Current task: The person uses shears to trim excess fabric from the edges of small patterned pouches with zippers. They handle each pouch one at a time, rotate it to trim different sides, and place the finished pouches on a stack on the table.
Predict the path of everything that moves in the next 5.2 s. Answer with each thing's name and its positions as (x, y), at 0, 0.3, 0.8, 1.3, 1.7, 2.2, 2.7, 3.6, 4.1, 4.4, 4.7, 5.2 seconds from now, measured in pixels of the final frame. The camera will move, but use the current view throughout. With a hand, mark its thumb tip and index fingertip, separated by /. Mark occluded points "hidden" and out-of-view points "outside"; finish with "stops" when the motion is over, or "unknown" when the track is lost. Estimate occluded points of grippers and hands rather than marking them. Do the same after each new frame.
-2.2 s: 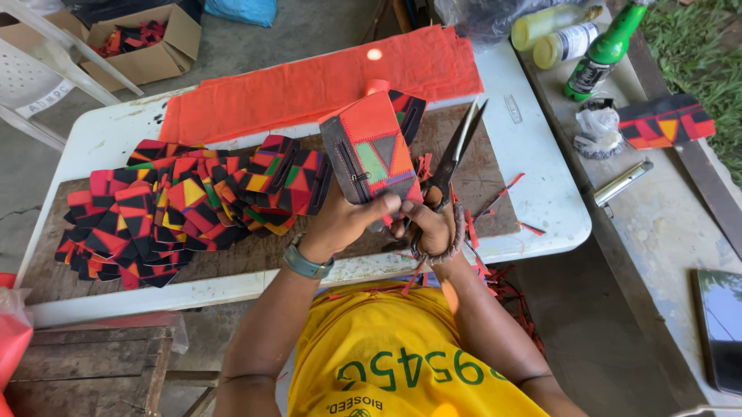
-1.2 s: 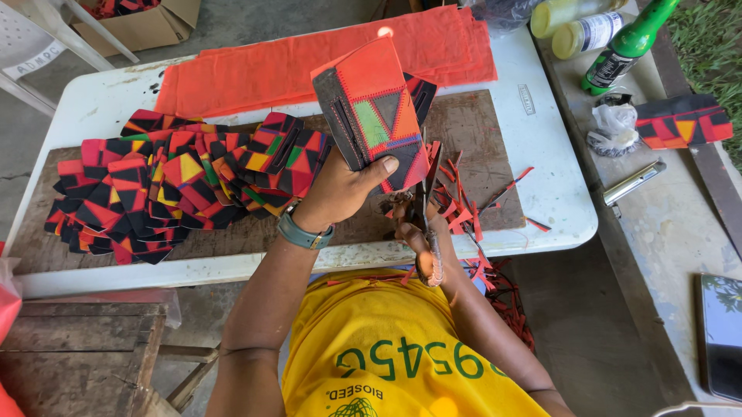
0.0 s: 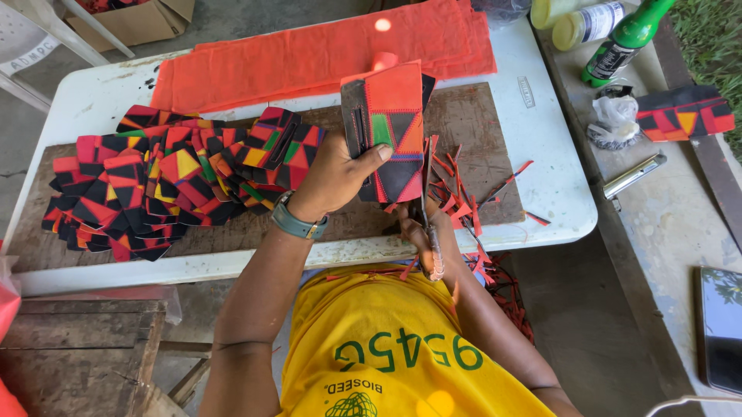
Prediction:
large metal shears: (424, 206) (423, 207) (427, 205) (432, 200) (440, 192) (445, 188) (459, 185) (438, 193) (425, 193) (429, 191) (429, 190) (435, 184)
patchwork zipper pouch with grey triangle: (384, 133) (384, 135) (388, 151) (396, 166) (406, 187) (413, 200) (387, 197) (372, 140) (371, 148) (369, 137) (372, 136) (382, 157)
left hand: (388, 150)/(389, 143) (389, 151)/(391, 139) (391, 164)/(393, 151) (397, 179)/(399, 168) (403, 173)/(405, 151) (413, 185)/(418, 165) (396, 179)/(408, 158) (403, 151)/(403, 130) (399, 153)/(412, 145) (397, 144)/(408, 136) (396, 142)/(407, 134) (416, 179)/(417, 163)
right hand: (405, 224)/(404, 216) (404, 221)/(396, 224) (406, 220)/(401, 223) (403, 220)/(404, 224) (405, 211)/(401, 193) (407, 207)/(402, 184) (438, 198)/(431, 219) (418, 223)/(407, 214) (407, 208)/(404, 205) (408, 206)/(403, 213) (404, 203)/(400, 211) (415, 200)/(415, 196)

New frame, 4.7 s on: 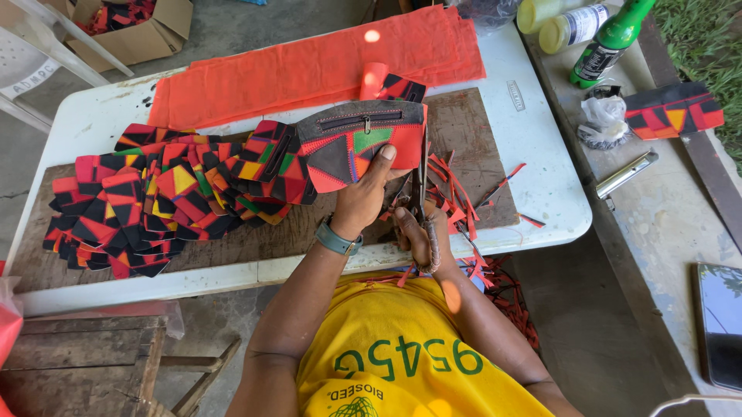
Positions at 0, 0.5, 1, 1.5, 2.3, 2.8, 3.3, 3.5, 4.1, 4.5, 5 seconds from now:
large metal shears: (422, 195) (428, 189) (429, 186) (447, 185) (460, 175) (468, 165) (462, 174) (465, 176) (414, 206) stops
patchwork zipper pouch with grey triangle: (362, 144) (372, 165) (370, 159) (364, 132) (296, 166) stops
patchwork zipper pouch with yellow stitching: (393, 88) (393, 88) (393, 88) (393, 88) (402, 97) (406, 123) (378, 155) (367, 147) (334, 122) (332, 124) (328, 133)
left hand: (386, 149)/(397, 140) (408, 184)/(408, 169) (397, 167)/(401, 162) (378, 169)/(377, 137) (406, 124)/(371, 97) (384, 156)/(374, 147) (391, 205)/(386, 171) (388, 192)/(391, 163) (375, 172)/(375, 141) (374, 172)/(375, 144) (359, 148)/(364, 134)
right hand: (398, 208)/(394, 217) (409, 205)/(408, 201) (408, 199)/(401, 211) (425, 188)/(421, 204) (436, 183)/(434, 198) (435, 187)/(427, 183) (432, 197)/(425, 194) (433, 195)/(431, 194) (401, 234)/(397, 219) (396, 229)/(394, 228) (392, 232)/(388, 230)

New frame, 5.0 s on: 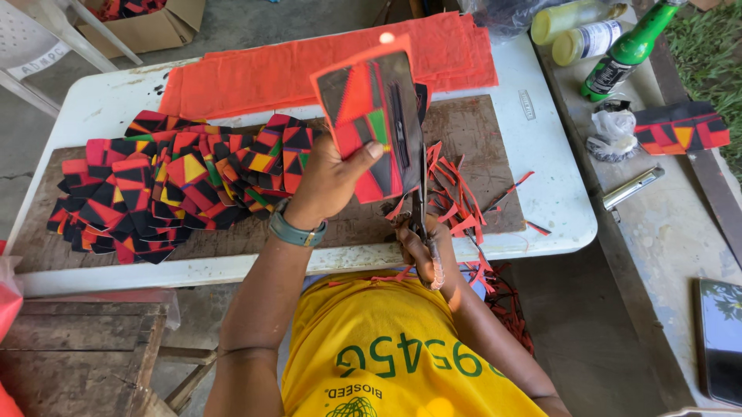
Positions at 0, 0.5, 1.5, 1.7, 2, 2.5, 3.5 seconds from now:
large metal shears: (421, 208) (429, 212) (431, 213) (429, 213) (434, 213) (432, 213) (513, 161)
patchwork zipper pouch with yellow stitching: (370, 122) (381, 139) (395, 159) (394, 158) (402, 178) (402, 181) (419, 175)
left hand: (378, 146)/(383, 133) (387, 160)/(392, 149) (394, 177)/(396, 156) (391, 175)/(396, 157) (399, 193)/(403, 161) (396, 195)/(402, 164) (409, 243)/(407, 157)
right hand: (402, 231)/(397, 229) (410, 232)/(409, 231) (406, 228)/(407, 229) (405, 225)/(405, 238) (412, 226)/(408, 208) (413, 227)/(407, 224) (474, 177)/(465, 157)

